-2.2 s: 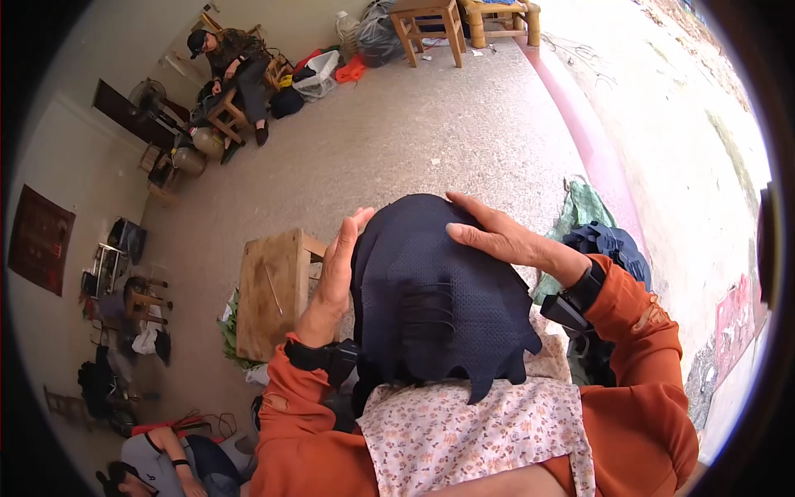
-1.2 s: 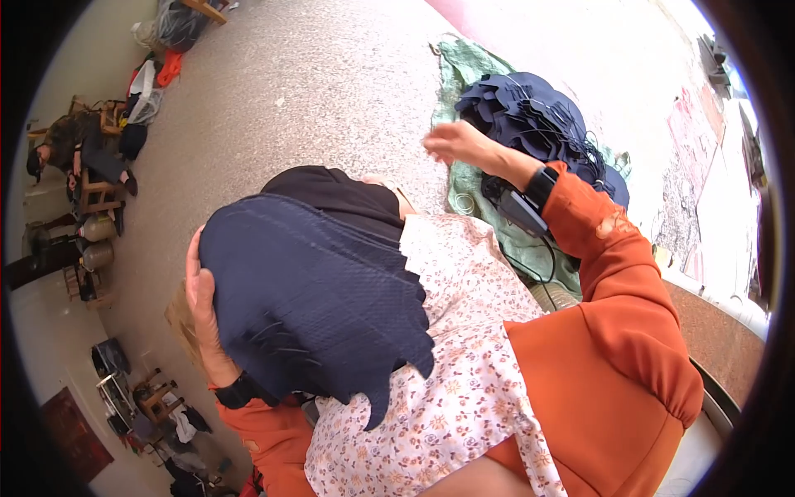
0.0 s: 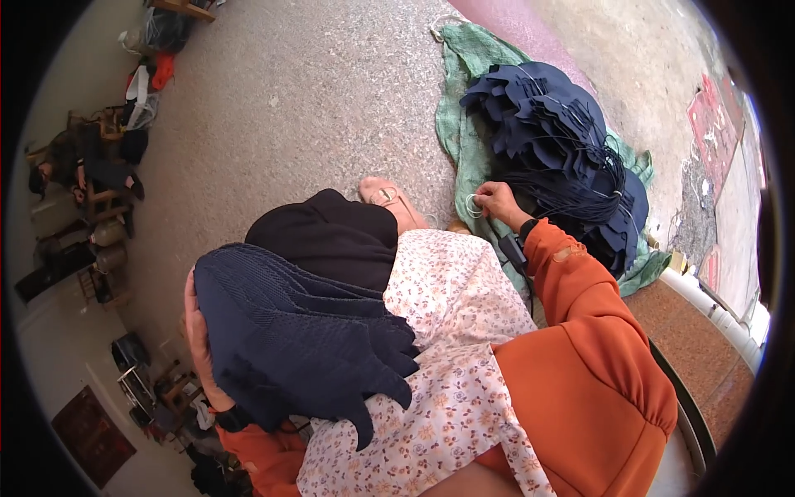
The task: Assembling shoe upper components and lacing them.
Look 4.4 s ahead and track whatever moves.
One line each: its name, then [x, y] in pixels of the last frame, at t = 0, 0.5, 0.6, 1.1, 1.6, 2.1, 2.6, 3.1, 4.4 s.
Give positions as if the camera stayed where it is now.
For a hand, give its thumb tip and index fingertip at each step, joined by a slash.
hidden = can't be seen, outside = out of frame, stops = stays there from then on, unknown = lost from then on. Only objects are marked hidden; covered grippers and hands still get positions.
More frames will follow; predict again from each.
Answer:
stack of navy shoe uppers: [298, 338] [298, 327] [298, 327] [298, 327] [298, 327] [298, 327] [298, 327] [289, 319] [292, 328]
white rubber band: [473, 205] [281, 186] [178, 239] [142, 320] [119, 314] [113, 310] [141, 288] [189, 265] [204, 340]
left hand: [189, 310]/[197, 267] [169, 306]/[165, 260] [159, 298]/[137, 241] [161, 259]/[172, 249] [119, 283]/[133, 262] [159, 264]/[169, 250] [173, 271]/[171, 286] [180, 289]/[226, 261] [229, 315]/[220, 325]
right hand: [475, 197]/[477, 198] [318, 146]/[325, 141] [229, 187]/[234, 179] [174, 252]/[177, 243] [165, 222]/[171, 219] [153, 214]/[159, 216] [192, 230]/[192, 216] [206, 233]/[255, 248] [237, 291]/[274, 235]

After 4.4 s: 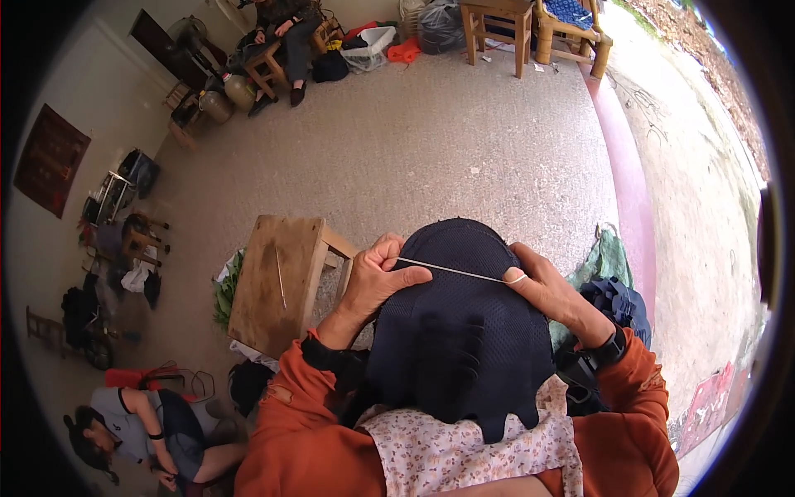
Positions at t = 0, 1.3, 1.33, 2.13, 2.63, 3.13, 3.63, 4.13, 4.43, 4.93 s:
stack of navy shoe uppers: [457, 326] [526, 374] [525, 373] [536, 367] [484, 346] [476, 334] [472, 340] [474, 330] stops
white rubber band: [457, 271] [548, 355] [547, 353] [536, 344] [480, 305] [480, 298] [476, 305] [493, 296] [495, 330] [475, 330]
left hand: [428, 272]/[386, 267] [457, 395]/[488, 380] [458, 391]/[488, 375] [419, 470]/[475, 381] [430, 356]/[399, 343] [411, 328]/[417, 324] [446, 331]/[432, 337] [486, 349]/[462, 322] [486, 339]/[459, 322] [442, 363]/[429, 326]
right hand: [504, 270]/[503, 261] [594, 348]/[560, 323] [593, 348]/[559, 324] [576, 346]/[558, 324] [542, 326]/[539, 267] [515, 301]/[522, 276] [484, 306]/[487, 290] [517, 294]/[526, 307] [519, 354]/[536, 363] [543, 300]/[520, 283]

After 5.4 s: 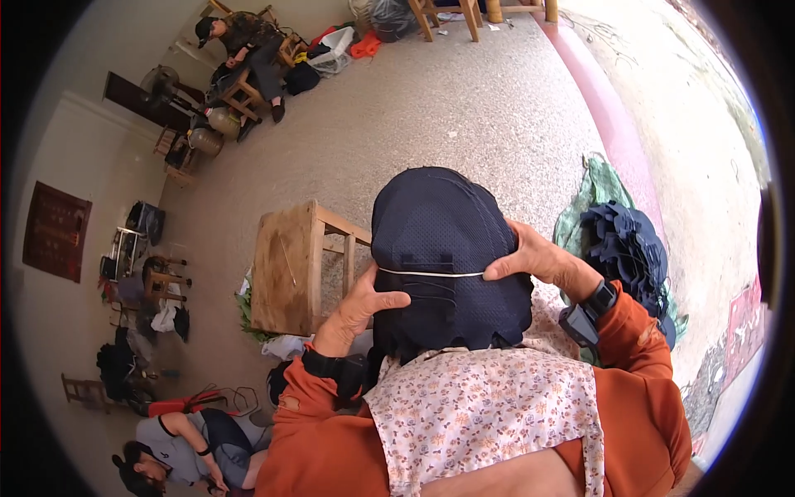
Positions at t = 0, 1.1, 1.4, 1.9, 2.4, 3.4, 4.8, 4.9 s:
stack of navy shoe uppers: [445, 261] [448, 292] [428, 276] [486, 338] [497, 331] [486, 341] [486, 329] [489, 324]
white rubber band: [431, 275] hidden hidden [509, 282] [525, 279] [510, 286] [485, 274] [499, 267]
left hand: [410, 296]/[401, 252] [424, 300]/[418, 250] [408, 316]/[414, 292] [409, 391]/[462, 298] [415, 404]/[487, 307] [467, 296]/[492, 276] [417, 350]/[453, 279] [438, 328]/[459, 267]
right hand: [489, 275]/[473, 229] [494, 302]/[471, 231] [493, 319]/[485, 253] [551, 326]/[523, 262] [545, 292]/[525, 269] [549, 301]/[543, 287] [567, 341]/[533, 289] [548, 344]/[530, 274]

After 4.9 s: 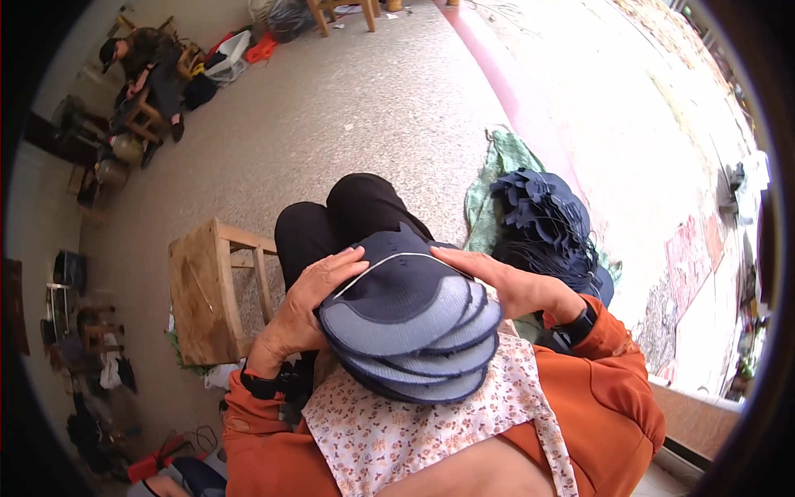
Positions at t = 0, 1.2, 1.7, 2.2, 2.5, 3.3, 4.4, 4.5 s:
stack of navy shoe uppers: [407, 313] [472, 213] [479, 205] stops
white rubber band: [404, 253] [477, 199] [484, 199] [484, 199] hidden hidden hidden hidden
bundle of black laces: [547, 257] [547, 257] [547, 257] [586, 258] [474, 203] [157, 233] [213, 266] [216, 267]
thin lacing needle: [199, 290] [199, 290] [199, 290] [199, 290] [199, 290] [199, 290] [197, 326] [197, 325]
left hand: [358, 327]/[364, 261] [318, 294]/[281, 260] [306, 289]/[273, 259] [315, 287]/[281, 251] [350, 288]/[300, 207] [95, 316]/[89, 311] [219, 316]/[215, 310] [219, 316]/[214, 311]
right hand: [478, 319]/[441, 253] [498, 247]/[505, 232] [595, 273]/[594, 278] [612, 250]/[612, 251] [544, 179]/[544, 179] [214, 242]/[212, 233] [259, 253]/[244, 237] [267, 252]/[254, 237]

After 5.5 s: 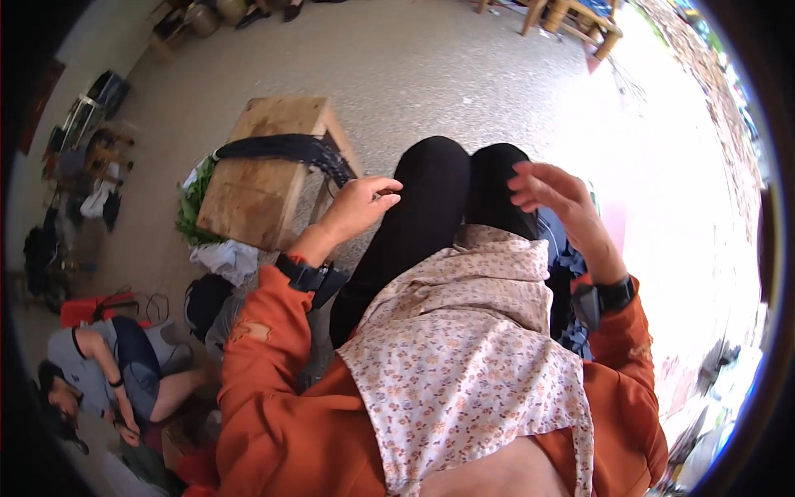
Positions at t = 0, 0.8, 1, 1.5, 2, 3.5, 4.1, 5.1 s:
left hand: [398, 198]/[401, 186] [552, 219]/[544, 175] [539, 226]/[532, 199] [518, 193]/[514, 183] [486, 198]/[490, 188] [474, 78]/[459, 71] [424, 125]/[411, 120] [450, 124]/[443, 121]
right hand: [534, 180]/[519, 171] [496, 84]/[488, 85] [475, 103]/[467, 107] [458, 110]/[452, 116] [466, 159]/[466, 144] [444, 142]/[459, 123] [379, 174]/[399, 171] [467, 167]/[459, 166]

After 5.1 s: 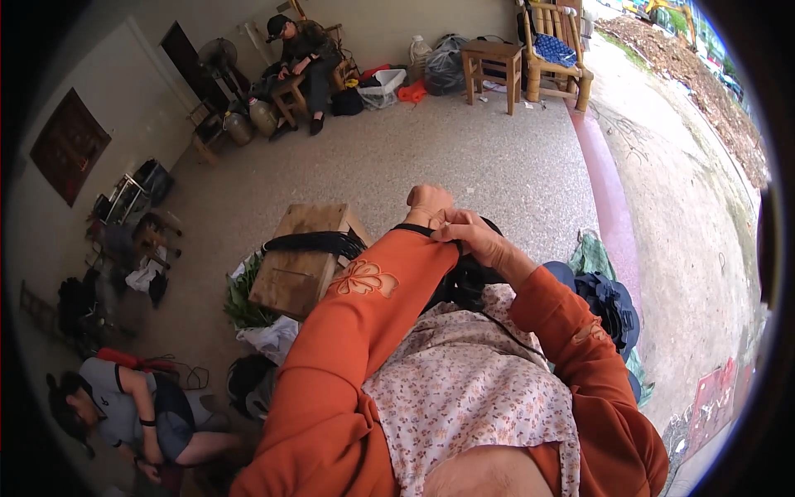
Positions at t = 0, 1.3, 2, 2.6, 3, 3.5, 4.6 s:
left hand: [440, 210]/[435, 210] [461, 231]/[468, 231] [393, 142]/[448, 176] [434, 162]/[383, 131] [451, 154]/[404, 124] [419, 150]/[417, 159] [384, 190]/[369, 189]
right hand: [439, 234]/[435, 236] [456, 208]/[451, 208] [431, 202]/[438, 187] [317, 325]/[308, 274] [291, 367]/[289, 358] [321, 402]/[286, 367] [335, 324]/[294, 294]

